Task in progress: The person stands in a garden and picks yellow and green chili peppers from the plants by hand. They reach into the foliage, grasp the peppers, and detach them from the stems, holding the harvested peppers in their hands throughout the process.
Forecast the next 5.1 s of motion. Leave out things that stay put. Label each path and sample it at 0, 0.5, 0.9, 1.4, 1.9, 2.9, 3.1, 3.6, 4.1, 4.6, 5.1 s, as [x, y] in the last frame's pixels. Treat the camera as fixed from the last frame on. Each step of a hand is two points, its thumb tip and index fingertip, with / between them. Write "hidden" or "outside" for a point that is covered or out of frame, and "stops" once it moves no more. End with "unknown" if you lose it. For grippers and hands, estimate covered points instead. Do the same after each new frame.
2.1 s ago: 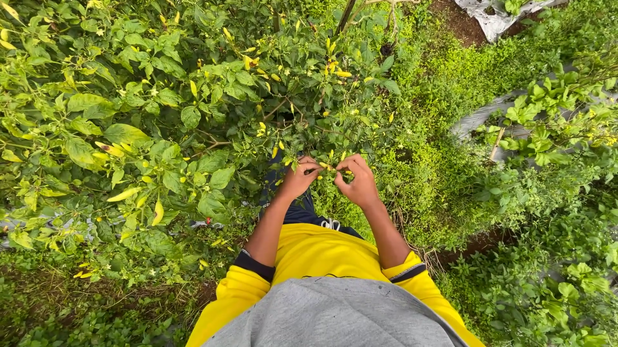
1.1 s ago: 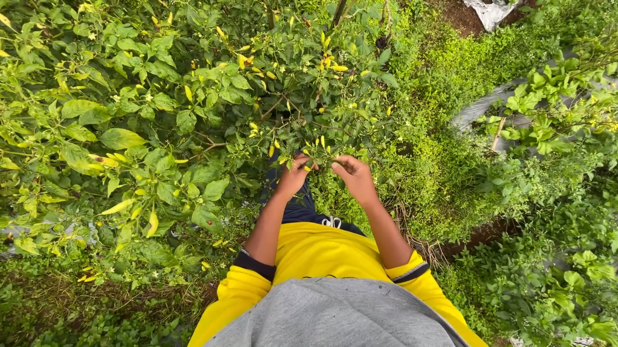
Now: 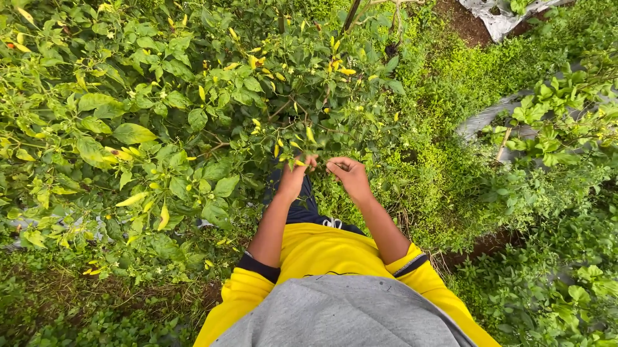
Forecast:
leafy chili branch with yellow peppers: [154, 186] [154, 186] [154, 186] [154, 186] [154, 186] [70, 219] [68, 223] [126, 242] [118, 258] [118, 225] [152, 191]
left hand: [307, 157]/[312, 168] [313, 159]/[318, 165] [315, 164]/[317, 167] [309, 163]/[313, 169] [318, 164]/[314, 157] [104, 168]/[95, 153] [105, 179]/[95, 166] [161, 196]/[156, 188] [166, 201]/[164, 181] [188, 172]/[188, 166] [287, 159]/[266, 124]
right hand: [328, 164]/[328, 159] [338, 188]/[337, 184] [350, 199]/[347, 194] [375, 219]/[375, 215] [350, 212]/[351, 208] [312, 204]/[307, 202] [326, 203]/[315, 200] [344, 201]/[334, 197] [314, 168]/[314, 162] [311, 143]/[314, 136] [300, 171]/[300, 168]

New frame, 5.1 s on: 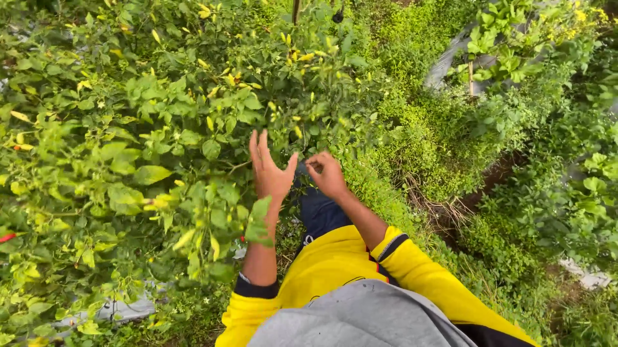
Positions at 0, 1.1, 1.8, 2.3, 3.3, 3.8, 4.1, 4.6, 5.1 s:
left hand: [295, 154]/[265, 131] [295, 169]/[294, 163] [287, 176]/[288, 170] [285, 177]/[289, 170] [286, 180]/[289, 172] [292, 181]/[297, 174] stops
right hand: [308, 165]/[307, 162] [339, 158]/[336, 153] [317, 125]/[312, 121] [313, 139]/[313, 137] [328, 130]/[326, 129] [302, 149]/[300, 142] [303, 150]/[305, 145] [303, 150]/[303, 138] [298, 146]/[299, 144]

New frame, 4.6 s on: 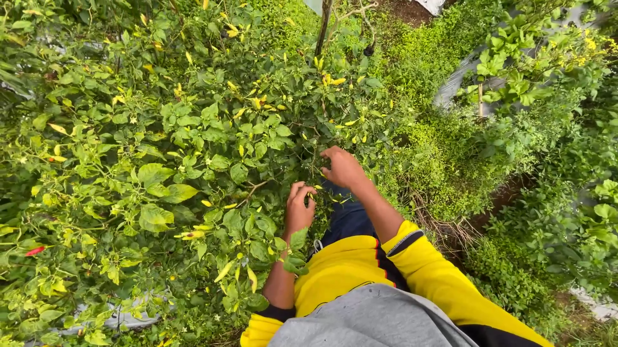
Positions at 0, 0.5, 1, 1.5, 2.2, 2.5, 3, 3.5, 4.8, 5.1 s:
left hand: [310, 199]/[315, 194] [308, 198]/[313, 194] [304, 197]/[309, 191] [301, 198]/[306, 192] [306, 199]/[311, 194] [308, 200]/[311, 195] [306, 199]/[312, 194] [299, 197]/[303, 190] stops
right hand: [323, 169]/[323, 157] [318, 165]/[319, 163] [358, 155]/[358, 153] [350, 166]/[347, 160] [319, 168]/[323, 166] [323, 170]/[327, 168] [322, 170]/[322, 170] [361, 165]/[359, 160] [341, 173]/[339, 174] [346, 171]/[345, 171]

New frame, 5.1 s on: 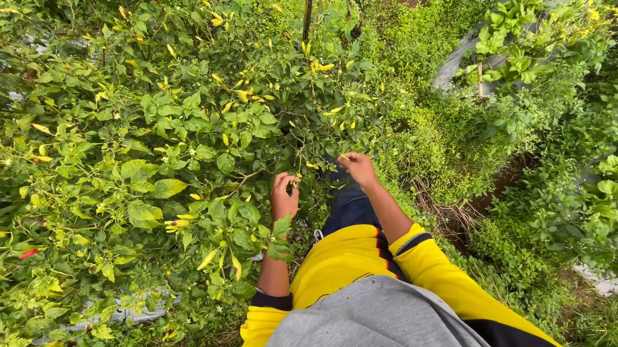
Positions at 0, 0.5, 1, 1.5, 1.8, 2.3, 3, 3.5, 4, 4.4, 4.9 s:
left hand: [293, 188]/[298, 182] [293, 189]/[297, 182] [293, 188]/[298, 183] [304, 178]/[302, 169] [311, 153]/[311, 142] [298, 156]/[300, 144] [281, 173]/[289, 154] [296, 178]/[297, 156] [299, 177]/[305, 159] [299, 175]/[305, 158] [310, 177]/[308, 159]
right hand: [340, 158]/[338, 158] [345, 131]/[351, 110] [335, 159]/[336, 152] [332, 188]/[330, 155] [326, 197]/[320, 166] [326, 191]/[333, 185] [348, 173]/[343, 168] [330, 144]/[329, 138] [314, 132]/[324, 131] [316, 131]/[319, 128] [330, 139]/[330, 132]

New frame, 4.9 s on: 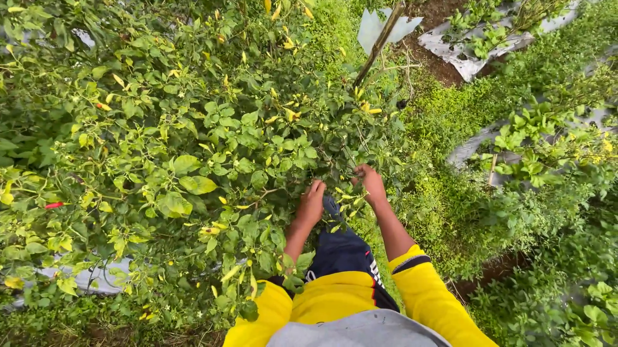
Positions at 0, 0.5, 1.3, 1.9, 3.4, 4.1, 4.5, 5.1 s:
right hand: [350, 178]/[352, 172] [359, 192]/[356, 189] [342, 189]/[344, 177] [344, 181]/[346, 172] [347, 190]/[350, 176] [370, 189]/[373, 181] [386, 204]/[389, 199] [403, 203]/[401, 200]

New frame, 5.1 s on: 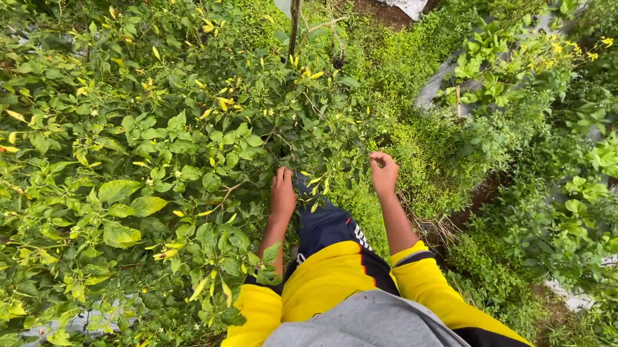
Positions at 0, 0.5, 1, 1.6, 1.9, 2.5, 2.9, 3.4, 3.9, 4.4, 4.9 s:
leafy chili branch with yellow peppers: [214, 262] [214, 262] [214, 262] [214, 262] [214, 262] [214, 262] [214, 241] [251, 244] [285, 251] [303, 284] [346, 286]
left hand: [289, 189]/[291, 176] [290, 190]/[291, 176] [288, 188]/[291, 176] [289, 186]/[292, 173] [289, 186]/[291, 174] [304, 221]/[309, 215] [270, 268]/[277, 261] [242, 280]/[249, 271] [265, 256]/[270, 248] [282, 277]/[279, 284] [312, 268]/[306, 258]
right hand: [372, 158]/[370, 155] [369, 168]/[367, 165] [358, 178]/[359, 172] [312, 180]/[312, 163] [304, 200]/[302, 190] [320, 166]/[323, 150] [252, 195]/[245, 188] [291, 216]/[293, 212] [319, 232]/[329, 231] [314, 243]/[300, 226] [382, 260]/[378, 253]

